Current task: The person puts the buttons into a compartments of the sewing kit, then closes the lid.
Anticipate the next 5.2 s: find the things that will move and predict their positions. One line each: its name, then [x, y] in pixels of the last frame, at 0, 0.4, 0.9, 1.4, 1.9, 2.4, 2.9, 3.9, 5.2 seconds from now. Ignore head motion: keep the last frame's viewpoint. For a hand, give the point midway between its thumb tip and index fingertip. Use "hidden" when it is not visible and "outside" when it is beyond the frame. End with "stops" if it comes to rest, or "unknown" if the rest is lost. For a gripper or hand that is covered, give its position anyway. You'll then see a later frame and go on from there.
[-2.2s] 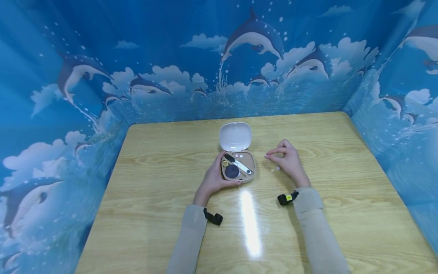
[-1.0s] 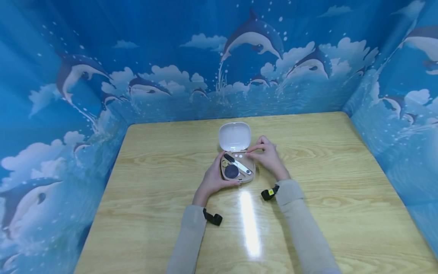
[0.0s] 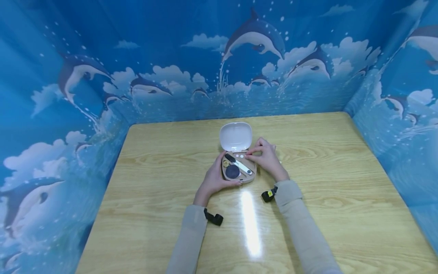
right hand: [245, 156] [247, 153] [254, 151] [263, 151] [276, 153] [280, 158] [280, 161] [280, 162] [278, 159]

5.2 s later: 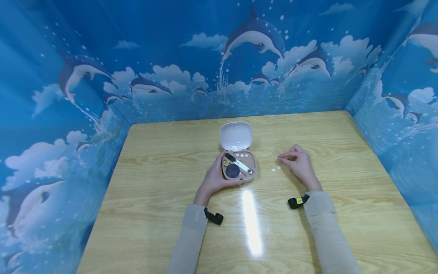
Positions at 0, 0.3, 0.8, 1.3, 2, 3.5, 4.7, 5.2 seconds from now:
small white button: [278, 159] [276, 157] [270, 153] [258, 152] [246, 157] stops
right hand: [278, 158] [277, 156] [270, 151] [259, 151] [246, 157] [244, 158] [249, 155] [259, 152]

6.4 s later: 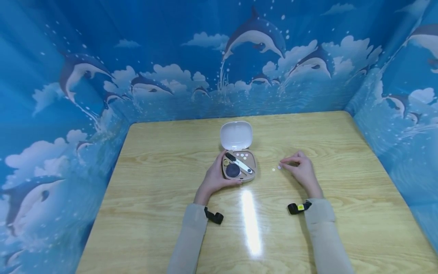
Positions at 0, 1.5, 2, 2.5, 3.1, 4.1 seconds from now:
small white button: [279, 167] [279, 167] [279, 166] [279, 164] [276, 160] [255, 155]
right hand: [281, 164] [281, 167] [281, 166] [281, 165] [277, 160] [255, 155]

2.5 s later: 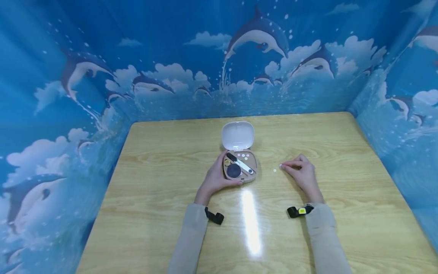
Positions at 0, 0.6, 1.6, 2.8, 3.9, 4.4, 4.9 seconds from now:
small white button: [281, 165] [278, 160] [256, 155] [250, 157] stops
right hand: [283, 166] [279, 160] [257, 155] [250, 158] [254, 151] [263, 150] [274, 156]

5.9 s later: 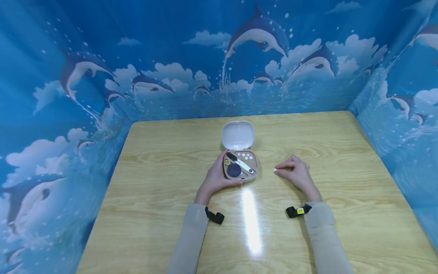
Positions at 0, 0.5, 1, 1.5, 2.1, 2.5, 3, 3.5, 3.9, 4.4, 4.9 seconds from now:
small white button: [275, 170] [274, 169] [274, 170] [274, 170] [275, 169] [274, 167] [272, 162] [261, 158] [254, 159] [250, 162] [249, 162]
right hand: [276, 170] [276, 170] [275, 170] [275, 170] [275, 170] [274, 168] [273, 162] [262, 156] [254, 158] [251, 162] [250, 162]

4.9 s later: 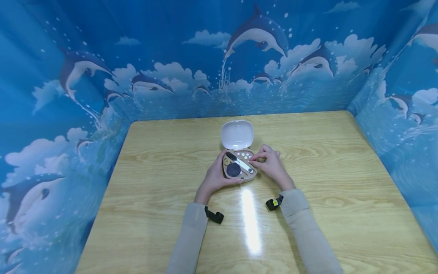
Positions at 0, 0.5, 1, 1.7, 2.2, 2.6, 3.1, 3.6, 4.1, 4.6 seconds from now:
white sewing kit lid: [237, 135] [237, 135] [237, 135] [237, 135] [238, 135] [238, 135] [239, 142] [240, 154] [240, 162] [240, 163]
right hand: [250, 162] [249, 161] [249, 159] [258, 136] [256, 126] [253, 124] [249, 137] [247, 155] [248, 165] [248, 166]

